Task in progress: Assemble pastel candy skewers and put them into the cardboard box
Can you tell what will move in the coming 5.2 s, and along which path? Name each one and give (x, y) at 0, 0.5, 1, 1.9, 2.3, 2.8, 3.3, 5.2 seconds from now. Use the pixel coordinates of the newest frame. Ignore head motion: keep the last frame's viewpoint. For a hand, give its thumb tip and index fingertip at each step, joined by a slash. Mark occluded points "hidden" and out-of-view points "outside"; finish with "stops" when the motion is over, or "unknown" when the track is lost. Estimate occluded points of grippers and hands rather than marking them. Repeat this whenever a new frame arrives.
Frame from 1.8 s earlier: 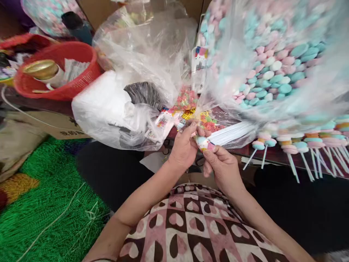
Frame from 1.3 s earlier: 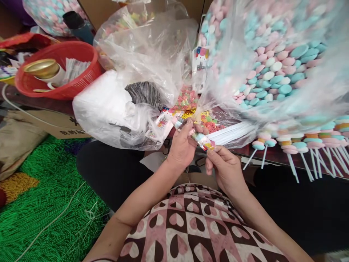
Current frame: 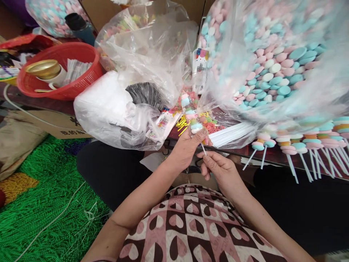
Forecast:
pastel candy skewer, mostly blue: (191, 115) (193, 118) (189, 118) (227, 139) (229, 137) (200, 120) (153, 105) (178, 101)
clear printed candy wrapper: (191, 117) (193, 119) (191, 122) (227, 140) (229, 137) (201, 119) (153, 106) (178, 101)
left hand: (211, 129)/(210, 124) (208, 137)/(203, 151) (205, 124)/(208, 130) (230, 159)/(217, 172) (217, 150)/(214, 152) (193, 135)/(191, 139) (160, 118)/(163, 124) (178, 112)/(182, 123)
right hand: (202, 155)/(198, 157) (205, 153)/(198, 156) (203, 154)/(198, 158) (233, 142)/(221, 134) (220, 137)/(223, 132) (195, 121)/(194, 116) (189, 119)/(190, 120) (192, 121)/(190, 120)

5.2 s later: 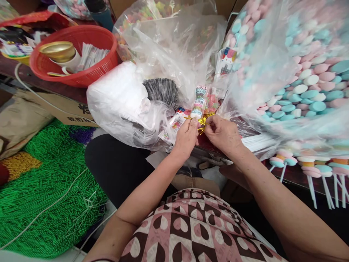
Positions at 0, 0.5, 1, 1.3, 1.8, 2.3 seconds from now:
pastel candy skewer, mostly blue: (199, 103) (202, 103) (206, 103) (228, 112) (236, 119) (223, 114)
clear printed candy wrapper: (199, 103) (202, 102) (206, 102) (229, 110) (236, 117) (224, 112)
gold twist tie: (201, 120) (200, 121) (206, 123) (214, 137) (221, 142) (214, 133)
right hand: (208, 125)/(206, 124) (204, 124)/(199, 120) (208, 124)/(207, 128) (214, 132)/(215, 133) (219, 139)/(219, 137) (216, 134)/(216, 137)

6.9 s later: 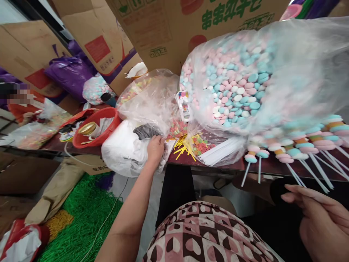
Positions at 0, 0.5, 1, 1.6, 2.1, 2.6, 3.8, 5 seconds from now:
clear printed candy wrapper: (165, 149) (212, 192) (215, 213) (212, 206) (218, 209) (218, 203) (230, 157) (238, 164)
pastel candy skewer, mostly pink: (253, 149) (253, 149) (253, 149) (253, 149) (253, 149) (253, 149) (253, 149) (271, 186)
left hand: (163, 138)/(164, 143) (208, 188)/(212, 188) (213, 208)/(217, 205) (213, 213)/(207, 211) (214, 211)/(210, 211) (212, 197)/(207, 201) (218, 153)/(217, 160) (226, 157)/(226, 162)
right hand: (299, 191)/(296, 184) (224, 188)/(212, 189) (214, 214)/(210, 203) (213, 213)/(214, 193) (223, 205)/(225, 214) (224, 195)/(226, 205) (251, 175)/(253, 162) (322, 239)/(297, 223)

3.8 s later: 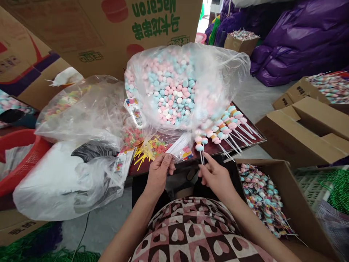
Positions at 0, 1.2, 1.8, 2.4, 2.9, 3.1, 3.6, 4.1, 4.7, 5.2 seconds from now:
clear printed candy wrapper: (181, 154) (187, 159) (182, 168) (172, 157) (153, 154) (148, 152) (140, 151) (152, 148) (162, 151) (161, 160)
pastel candy skewer, mostly pink: (198, 139) (213, 167) (209, 171) (200, 161) (187, 154) (184, 151) (177, 146) (186, 145) (172, 120) (148, 143)
left hand: (170, 154)/(172, 161) (176, 156)/(179, 160) (171, 164)/(175, 166) (161, 156)/(166, 159) (140, 154)/(150, 156) (135, 152)/(144, 156) (129, 149)/(136, 156) (142, 147)/(148, 152) (150, 149)/(155, 154) (160, 150)/(162, 157)
right hand: (199, 163)/(201, 152) (241, 191)/(231, 187) (244, 193)/(233, 187) (224, 184)/(221, 183) (202, 170)/(202, 172) (197, 165)/(199, 166) (187, 153)/(190, 154) (208, 160)/(207, 161) (182, 149)/(183, 151) (164, 154)/(165, 158)

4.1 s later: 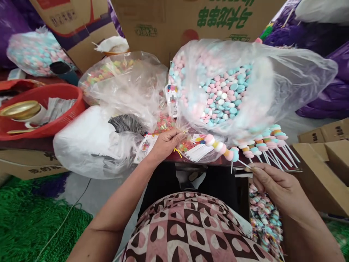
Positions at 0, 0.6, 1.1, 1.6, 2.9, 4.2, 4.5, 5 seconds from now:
clear printed candy wrapper: (194, 138) (198, 144) (193, 152) (188, 139) (194, 144) stops
pastel candy skewer, mostly pink: (220, 147) (219, 117) (184, 132) (220, 116) (220, 152) (216, 153) (218, 155) (215, 156)
left hand: (186, 134)/(185, 141) (189, 139)/(189, 145) (195, 143)/(193, 150) (181, 131)/(180, 138) (187, 135)/(185, 141) stops
right hand: (251, 169)/(244, 170) (228, 149)/(224, 152) (203, 148)/(200, 153) (225, 145)/(223, 148) (248, 169)/(244, 167) (243, 172)/(239, 169) (243, 171)/(241, 166) (240, 170)/(238, 167)

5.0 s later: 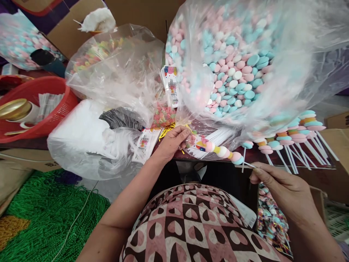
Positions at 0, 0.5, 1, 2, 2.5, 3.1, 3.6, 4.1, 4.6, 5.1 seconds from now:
clear printed candy wrapper: (197, 142) (197, 141) (196, 140) (199, 146) (200, 142) (192, 149) (189, 136) (187, 122) (190, 131) (189, 132)
pastel candy skewer, mostly pink: (222, 152) (223, 150) (220, 150) (211, 145) (235, 113) (178, 129) (192, 131) (208, 134) (227, 137) (236, 140)
left hand: (191, 130)/(189, 135) (189, 128)/(188, 133) (189, 129)/(188, 134) (195, 135)/(193, 140) (189, 131)/(188, 139) (192, 135)/(186, 145) unknown
right hand: (254, 170)/(251, 167) (253, 168)/(248, 167) (249, 168)/(245, 169) (235, 171)/(229, 169) (234, 148)/(231, 150) (203, 142)/(190, 148) unknown

